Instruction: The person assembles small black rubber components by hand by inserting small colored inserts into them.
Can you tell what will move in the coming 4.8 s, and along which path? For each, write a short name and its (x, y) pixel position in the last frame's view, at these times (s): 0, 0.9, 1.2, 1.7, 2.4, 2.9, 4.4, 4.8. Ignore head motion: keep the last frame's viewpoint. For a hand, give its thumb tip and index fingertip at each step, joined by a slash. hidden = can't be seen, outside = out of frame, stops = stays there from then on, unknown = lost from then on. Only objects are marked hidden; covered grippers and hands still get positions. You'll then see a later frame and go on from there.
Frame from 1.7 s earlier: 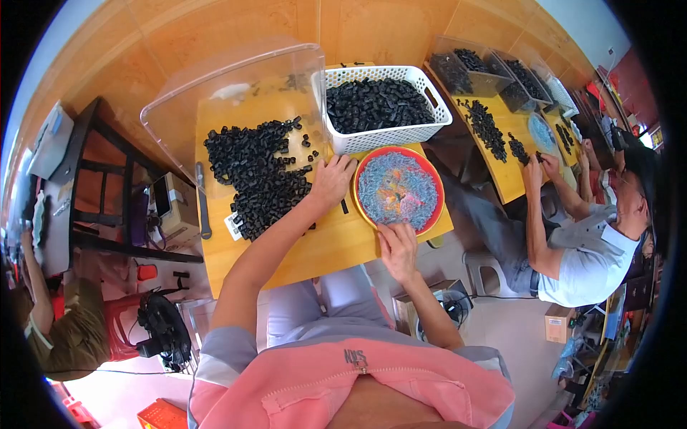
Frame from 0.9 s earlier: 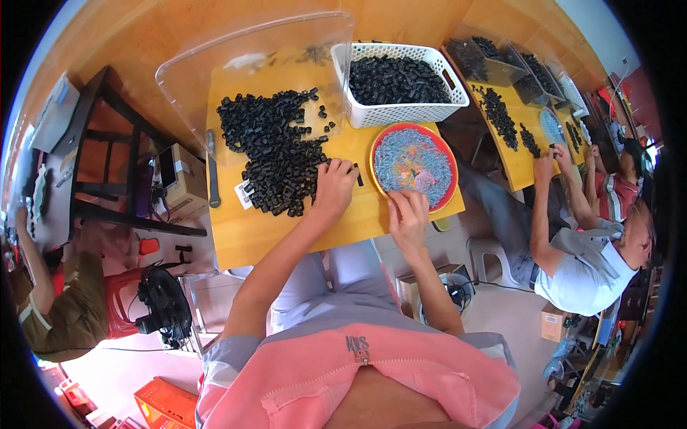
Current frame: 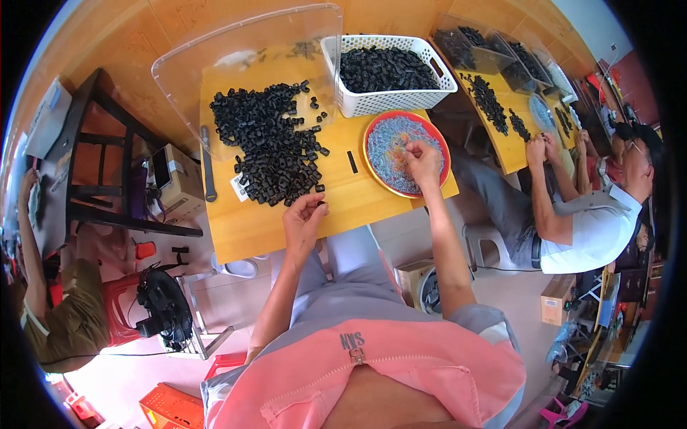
small black component shell: (321, 204) (322, 209) (325, 208) (325, 206) (323, 208) (233, 187) (237, 182) (237, 182)
small black component shell: hidden hidden hidden hidden hidden hidden (300, 197) (314, 202)
left hand: (323, 205)/(323, 197) (324, 211)/(324, 204) (328, 211)/(325, 202) (320, 205)/(318, 196) (322, 211)/(320, 204) (231, 191)/(229, 185) (292, 199)/(293, 193) (310, 205)/(307, 197)
right hand: (405, 153)/(408, 149) (411, 151)/(411, 146) (395, 159)/(392, 154) (344, 199)/(342, 195) (331, 212)/(331, 206) (312, 161)/(310, 156) (318, 181)/(311, 177) (324, 199)/(318, 192)

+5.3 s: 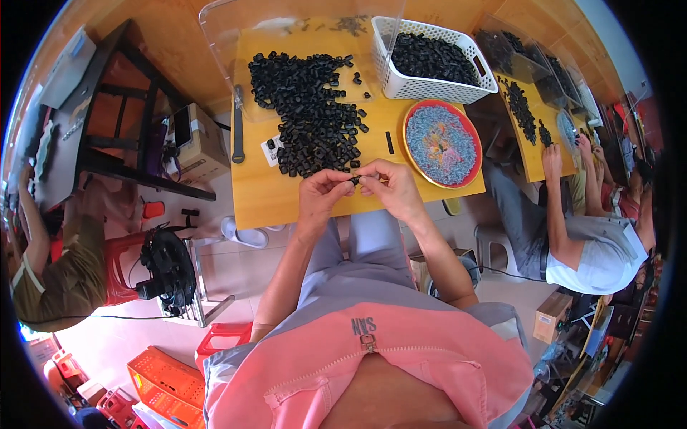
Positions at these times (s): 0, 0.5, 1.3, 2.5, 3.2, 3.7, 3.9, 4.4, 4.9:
small black component shell: (270, 145) (270, 145) (270, 145) (270, 145) (270, 145) (269, 142) (282, 151) (329, 175) (349, 180)
left hand: (350, 184)/(350, 176) (358, 184)/(358, 181) (346, 178)/(348, 176) (343, 189)/(342, 189) (266, 147)/(261, 144) (269, 144)/(263, 139) (280, 154)/(275, 149) (330, 183)/(325, 174) (349, 185)/(346, 175)
right hand: (364, 180)/(360, 175) (369, 180)/(364, 177) (365, 188)/(369, 170) (447, 117)/(445, 111) (436, 155)/(437, 149) (444, 145)/(443, 146) (445, 141)/(442, 142) (440, 147)/(442, 143) (366, 178)/(367, 175)

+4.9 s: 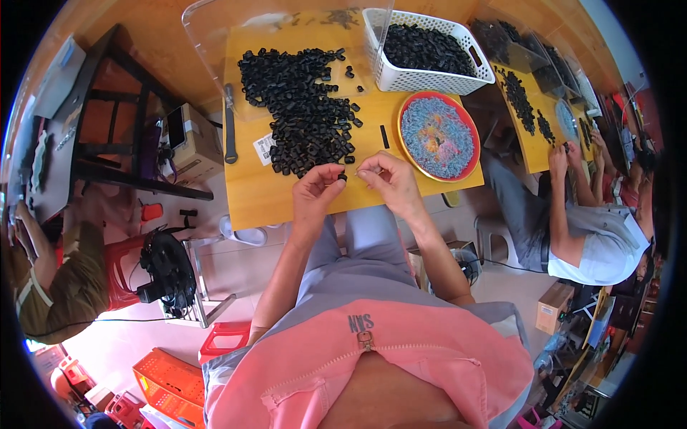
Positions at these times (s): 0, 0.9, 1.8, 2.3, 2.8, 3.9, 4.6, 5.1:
small black component shell: (342, 177) (347, 181) (336, 185) (333, 181) (342, 183) (354, 185) stops
small black plug insert: hidden hidden hidden (348, 145) (350, 181) (356, 183) stops
left hand: (343, 182)/(340, 171) (340, 181)/(342, 174) (330, 186)/(330, 182) (326, 182)/(326, 177) (335, 183)/(333, 179) (353, 187)/(350, 185) stops
right hand: (361, 174)/(362, 171) (353, 183)/(359, 177) (366, 100)/(362, 93) (352, 146)/(349, 142) (356, 181)/(350, 172) (363, 183)/(362, 178) (357, 189)/(358, 172) (356, 194)/(355, 179)

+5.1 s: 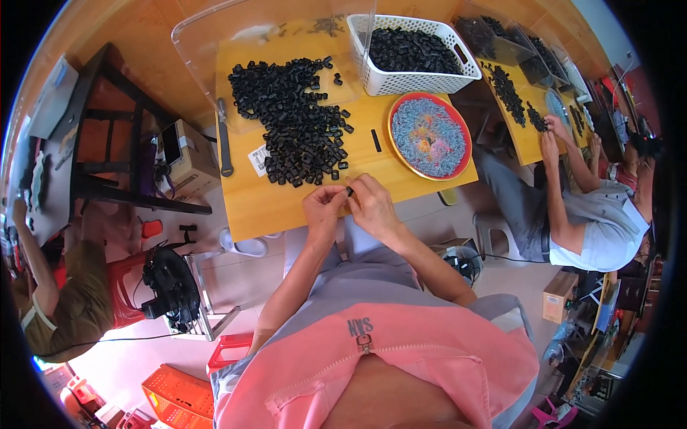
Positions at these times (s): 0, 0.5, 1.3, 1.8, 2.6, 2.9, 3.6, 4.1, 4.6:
small black component shell: (343, 165) (343, 165) (343, 165) (343, 165) (346, 161) (350, 166) (348, 178) (333, 187) (333, 187)
left hand: (344, 192)/(344, 189) (345, 190)/(344, 188) (342, 188)/(342, 185) (341, 187)/(342, 184) (340, 170)/(343, 159) (349, 171)/(350, 161) (350, 186)/(350, 177) (332, 192)/(333, 185) (333, 192)/(333, 184)
right hand: (353, 198)/(350, 184) (352, 196)/(348, 180) (404, 78)/(400, 60) (415, 141)/(415, 135) (422, 136)/(422, 133) (392, 153)/(391, 149) (360, 182)/(358, 176) (341, 106)/(341, 103) (341, 113)/(339, 107)

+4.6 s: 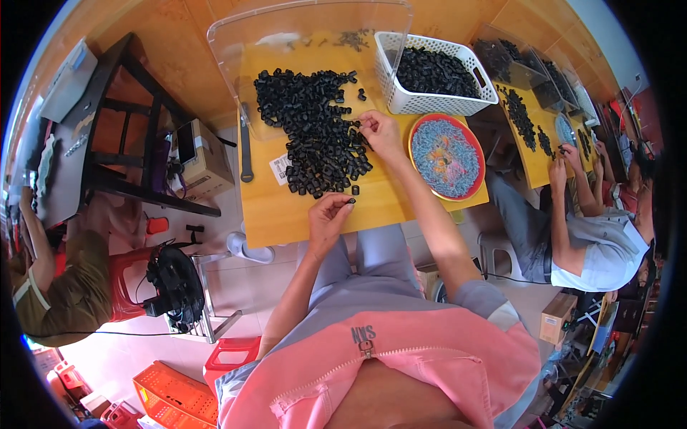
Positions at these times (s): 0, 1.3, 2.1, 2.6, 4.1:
small black component shell: (351, 202) (367, 207) (371, 207) (371, 208) hidden
small black plug insert: (357, 123) (370, 205) (373, 206) (372, 207) hidden
left hand: (350, 206)/(351, 198) (365, 211)/(365, 205) (369, 210)/(369, 209) (366, 206)/(366, 205) (362, 205)/(362, 205)
right hand: (361, 128)/(359, 123) (375, 204)/(371, 200) (382, 207)/(376, 202) (375, 213)/(374, 197) (433, 166)/(433, 158)

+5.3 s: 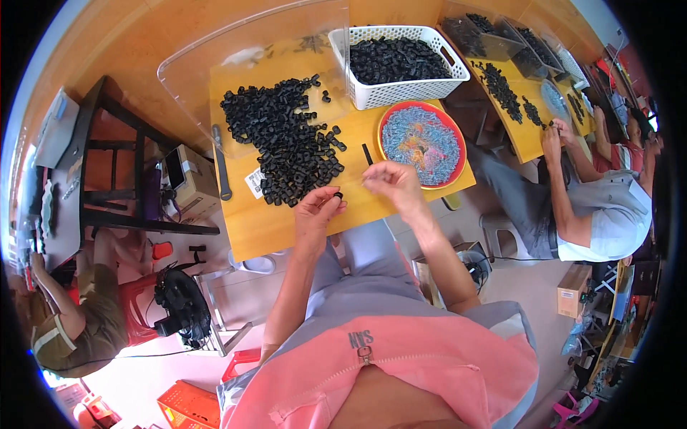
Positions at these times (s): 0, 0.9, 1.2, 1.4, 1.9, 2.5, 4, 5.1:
small black component shell: (338, 195) (332, 206) (336, 208) (336, 210) (335, 210) (330, 203) (345, 206) (358, 209)
small black plug insert: hidden hidden hidden hidden hidden (340, 192) (347, 205) (359, 207)
left hand: (336, 199)/(336, 189) (332, 211)/(329, 204) (335, 213)/(332, 206) (336, 215)/(333, 208) (337, 215)/(334, 207) (328, 207)/(326, 200) (343, 209)/(342, 205) (343, 207)/(344, 204)
right hand: (367, 183)/(366, 174) (349, 160)/(344, 157) (326, 130)/(326, 130) (324, 134)/(323, 131) (325, 136)/(323, 130) (344, 194)/(339, 187) (354, 206)/(350, 200) (363, 212)/(362, 199)

